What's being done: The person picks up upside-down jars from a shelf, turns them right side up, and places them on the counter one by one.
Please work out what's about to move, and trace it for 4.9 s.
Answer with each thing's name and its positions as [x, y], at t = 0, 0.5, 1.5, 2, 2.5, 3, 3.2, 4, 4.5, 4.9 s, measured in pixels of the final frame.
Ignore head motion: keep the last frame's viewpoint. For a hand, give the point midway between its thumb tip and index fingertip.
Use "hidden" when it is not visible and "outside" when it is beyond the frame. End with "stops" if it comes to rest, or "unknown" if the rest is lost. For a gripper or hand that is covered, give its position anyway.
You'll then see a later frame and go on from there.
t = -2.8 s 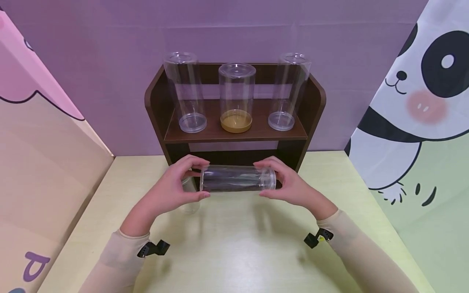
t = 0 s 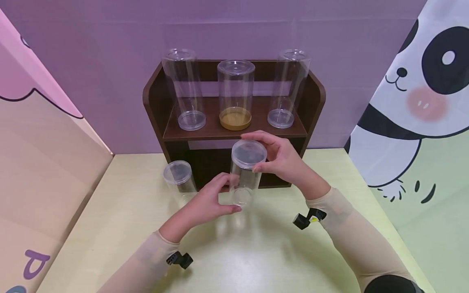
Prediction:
clear plastic jar with clear lid: [245, 175] [248, 178] [246, 181] [244, 183] [230, 184] [216, 184] [213, 185] [209, 186] stops
left hand: [234, 194] [210, 168] [155, 125] [157, 127] stops
right hand: [240, 153] [239, 157] [239, 161] [237, 162] [222, 164] [206, 164] [203, 165] [198, 169] stops

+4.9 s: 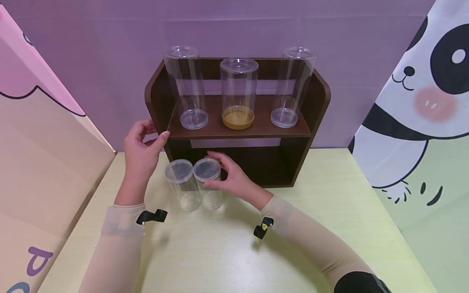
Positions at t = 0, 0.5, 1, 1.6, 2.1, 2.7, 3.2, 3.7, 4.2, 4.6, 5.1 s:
tall clear jar with clear lid: [292, 87] [292, 87] [292, 87] [292, 87] [292, 87] [290, 87] [286, 93] [279, 106] [264, 124] [255, 138] [248, 149]
right hand: [201, 168] [234, 151] [274, 131] [281, 110] [285, 103] [282, 104] [280, 111] [274, 127] [261, 144] [252, 155] [246, 165]

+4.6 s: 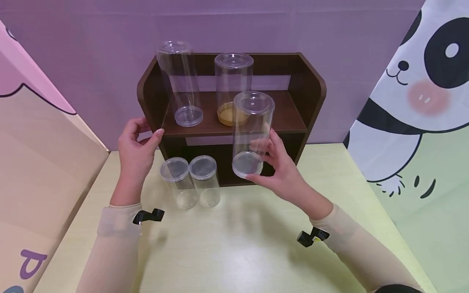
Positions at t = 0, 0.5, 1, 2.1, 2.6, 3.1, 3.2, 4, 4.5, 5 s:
tall clear jar with clear lid: [251, 135] [244, 147] [239, 153] [231, 167] [232, 166] [229, 168] [228, 169] [228, 168] [233, 168] [236, 169]
left hand: [154, 125] [154, 125] [145, 123] [224, 142] [227, 142] [220, 143] [217, 144] [197, 156] [194, 166] [195, 170]
right hand: [248, 152] [243, 163] [238, 168] [229, 180] [228, 182] [231, 184] [232, 185] [248, 175] [255, 169] [259, 165]

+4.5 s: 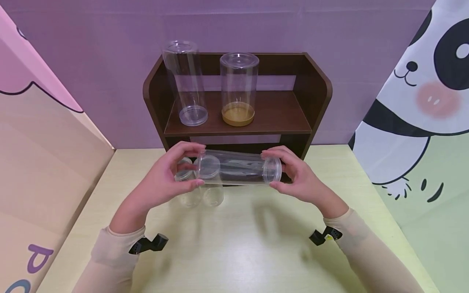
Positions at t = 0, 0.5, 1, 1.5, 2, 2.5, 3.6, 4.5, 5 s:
tall clear jar with clear lid: [237, 168] [240, 169] [242, 166] [247, 164] [249, 170] [251, 177] [251, 184] stops
left hand: [198, 165] [199, 170] [200, 172] [206, 180] [215, 190] [228, 200] [236, 202] [185, 158] [154, 128]
right hand: [259, 169] [263, 165] [268, 158] [274, 149] [271, 146] [261, 152] [249, 160] stops

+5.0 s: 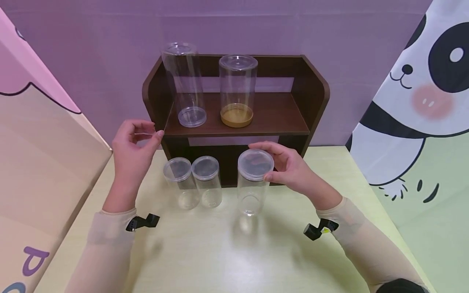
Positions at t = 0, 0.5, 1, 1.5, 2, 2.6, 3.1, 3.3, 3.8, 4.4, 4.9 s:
tall clear jar with clear lid: [253, 184] [252, 183] [247, 179] [240, 173] [236, 173] [233, 178] stops
right hand: [250, 161] [247, 160] [244, 157] [235, 152] [230, 152] [228, 160] [227, 164] [227, 164] [227, 165] [228, 165] [237, 160]

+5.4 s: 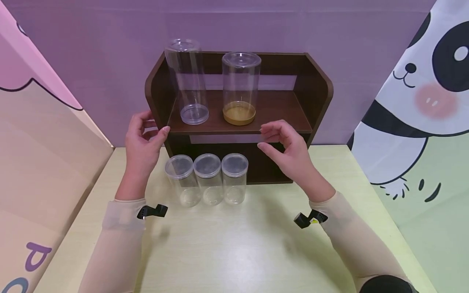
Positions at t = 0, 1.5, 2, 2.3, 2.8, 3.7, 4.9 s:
clear jar with gold lid: [240, 89] [239, 89] [239, 90] [243, 93] [252, 100] [255, 130] [247, 164]
right hand: [254, 139] [234, 104] [234, 106] [236, 110] [244, 120] [246, 146] [240, 177]

